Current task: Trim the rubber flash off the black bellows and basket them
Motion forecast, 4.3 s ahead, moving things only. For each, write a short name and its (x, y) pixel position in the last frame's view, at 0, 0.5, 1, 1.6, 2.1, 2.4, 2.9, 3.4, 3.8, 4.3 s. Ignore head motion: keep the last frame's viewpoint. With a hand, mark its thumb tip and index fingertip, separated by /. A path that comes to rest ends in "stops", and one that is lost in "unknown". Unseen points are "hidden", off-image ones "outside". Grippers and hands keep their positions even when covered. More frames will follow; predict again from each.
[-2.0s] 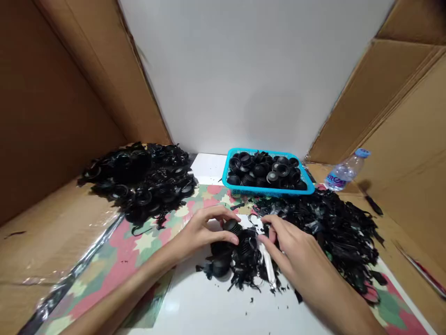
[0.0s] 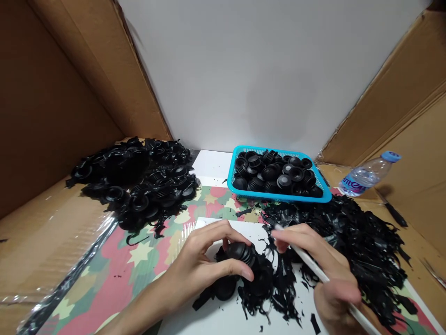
white-handled trimming knife: (326, 280) (298, 300) (293, 296) (284, 295) (306, 291) (304, 294) (303, 298) (334, 285) (300, 294) (297, 303)
black rubber bellows: (240, 255) (243, 255) (244, 252) (244, 243) (243, 244) (243, 242) (246, 248) (253, 261) (246, 254) (251, 267)
left hand: (256, 272)/(248, 254) (259, 275)/(251, 254) (257, 265)/(252, 248) (252, 241)/(253, 243) (250, 256)/(251, 237) (252, 263)/(249, 235) (256, 268)/(253, 238) (262, 282)/(260, 255) (254, 270)/(250, 245) (262, 284)/(263, 263)
right hand: (343, 291)/(276, 243) (268, 275)/(262, 261) (266, 264)/(252, 256) (269, 247)/(257, 240) (272, 247)/(262, 241) (275, 265)/(269, 259) (271, 264)/(264, 259) (295, 230)/(287, 221) (274, 260)/(261, 249) (270, 257)/(269, 275)

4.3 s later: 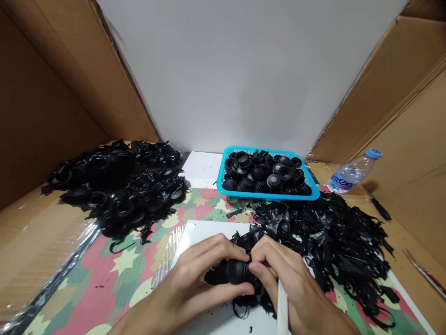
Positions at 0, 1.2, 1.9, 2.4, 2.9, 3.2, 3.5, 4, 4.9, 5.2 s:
white-handled trimming knife: (282, 305) (286, 297) (292, 293) (353, 289) (313, 306) (299, 303) (282, 298) (333, 300) (317, 309) (288, 307)
black rubber bellows: (238, 271) (244, 249) (245, 258) (240, 259) (242, 263) (241, 261) (241, 258) (248, 262) (247, 265) (244, 254)
left hand: (250, 287)/(250, 266) (241, 265)/(245, 258) (249, 267)/(250, 246) (246, 266)/(250, 256) (245, 268)/(255, 259) (240, 267)/(251, 254) (241, 263)/(252, 248) (249, 273)/(255, 254) (245, 271)/(257, 258) (242, 260)/(255, 247)
right hand: (256, 260)/(257, 278) (249, 265)/(245, 234) (263, 244)/(255, 253) (362, 288)/(283, 252) (262, 271)/(255, 268) (263, 268)/(248, 255) (262, 272)/(247, 253) (285, 250)/(274, 231) (268, 270)/(255, 266) (260, 258)/(248, 249)

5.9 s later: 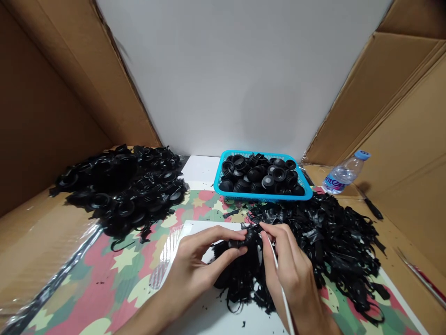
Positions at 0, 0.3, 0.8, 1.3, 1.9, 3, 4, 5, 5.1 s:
white-handled trimming knife: (282, 287) (324, 255) (303, 297) (324, 286) (349, 248) (287, 314) (290, 306) (305, 301) (302, 299)
black rubber bellows: (241, 243) (244, 256) (241, 253) (248, 266) (254, 278) (246, 262) (242, 264) (248, 255) (247, 254)
left hand: (238, 250)/(244, 246) (243, 268)/(244, 251) (242, 265)/(239, 247) (244, 274)/(251, 255) (250, 293)/(259, 266) (240, 273)/(238, 274) (240, 272)/(243, 265) (241, 266)/(254, 240) (248, 269)/(249, 239)
right hand: (270, 233)/(262, 224) (308, 213)/(300, 213) (258, 256)/(248, 256) (260, 252)/(264, 272) (313, 208)/(320, 216) (259, 289)/(258, 288) (260, 274)/(245, 269) (256, 259)/(256, 266) (256, 260)/(255, 269)

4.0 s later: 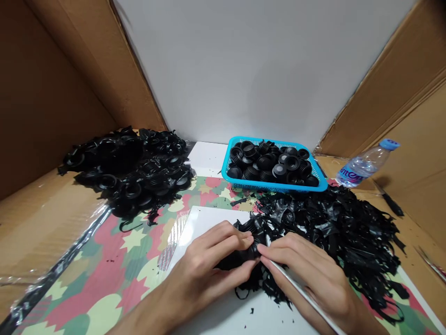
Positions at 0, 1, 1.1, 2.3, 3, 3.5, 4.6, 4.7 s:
white-handled trimming knife: (307, 297) (322, 292) (317, 290) (320, 296) (302, 293) (352, 278) (331, 296) (331, 296)
black rubber bellows: (252, 250) (259, 241) (258, 241) (259, 247) (256, 249) (265, 251) stops
left hand: (250, 257)/(254, 251) (251, 252)/(266, 227) (259, 255)/(261, 226) (248, 252)/(267, 236) (252, 253)/(269, 234) (256, 256)/(272, 240) (259, 260)/(276, 242) (260, 261)/(275, 242)
right hand: (272, 262)/(257, 256) (268, 246)/(268, 253) (267, 248)/(266, 256) (276, 260)/(267, 238) (277, 258)/(262, 249) (310, 220)/(302, 212) (284, 266)/(273, 252) (285, 265)/(271, 249)

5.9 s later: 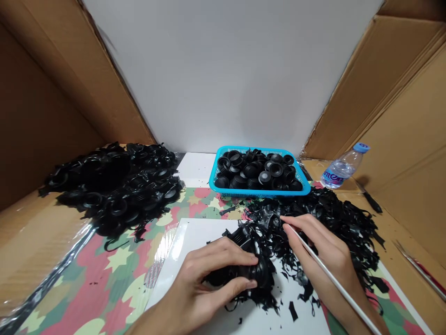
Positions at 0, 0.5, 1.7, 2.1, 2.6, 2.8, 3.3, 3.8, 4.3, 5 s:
white-handled trimming knife: (333, 278) (310, 307) (293, 300) (300, 305) (298, 306) (298, 305) (290, 303) (282, 301) (298, 295) (311, 306)
black rubber bellows: (258, 272) (247, 266) (246, 262) (247, 263) (246, 260) (246, 259) (244, 261) (241, 258) (251, 256) (252, 260)
left hand: (253, 279)/(262, 265) (241, 266)/(252, 259) (240, 269)/(252, 253) (240, 267)/(252, 255) (239, 267)/(251, 252) (239, 266)/(253, 251) (238, 265)/(251, 252) (236, 261)/(250, 246) (241, 264)/(251, 254) (244, 265)/(253, 253)
right hand: (288, 229)/(280, 224) (267, 276)/(256, 265) (262, 266)/(251, 262) (261, 274)/(257, 275) (262, 276)/(253, 274) (262, 274)/(254, 272) (262, 273)/(249, 265) (261, 270)/(248, 264) (270, 253)/(258, 246) (266, 271)/(262, 273)

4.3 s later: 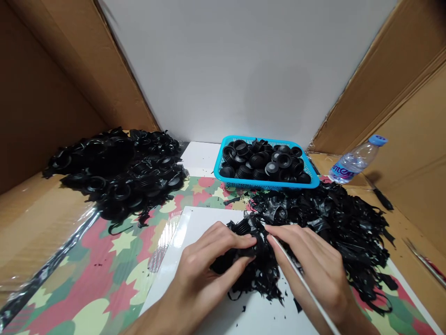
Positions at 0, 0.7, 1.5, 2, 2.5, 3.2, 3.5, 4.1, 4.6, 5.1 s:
white-handled trimming knife: (307, 287) (321, 298) (285, 271) hidden hidden (295, 247) (306, 255) (315, 272) (316, 277) (308, 268)
black rubber bellows: (256, 246) (257, 249) (253, 244) (237, 194) (226, 159) hidden hidden hidden hidden hidden
black rubber bellows with flash: (221, 264) (221, 264) (221, 264) hidden hidden (221, 233) (229, 245) (233, 251) (235, 253) (239, 248)
right hand: (276, 243)/(264, 235) (272, 261)/(269, 262) (268, 245)/(257, 248) unknown

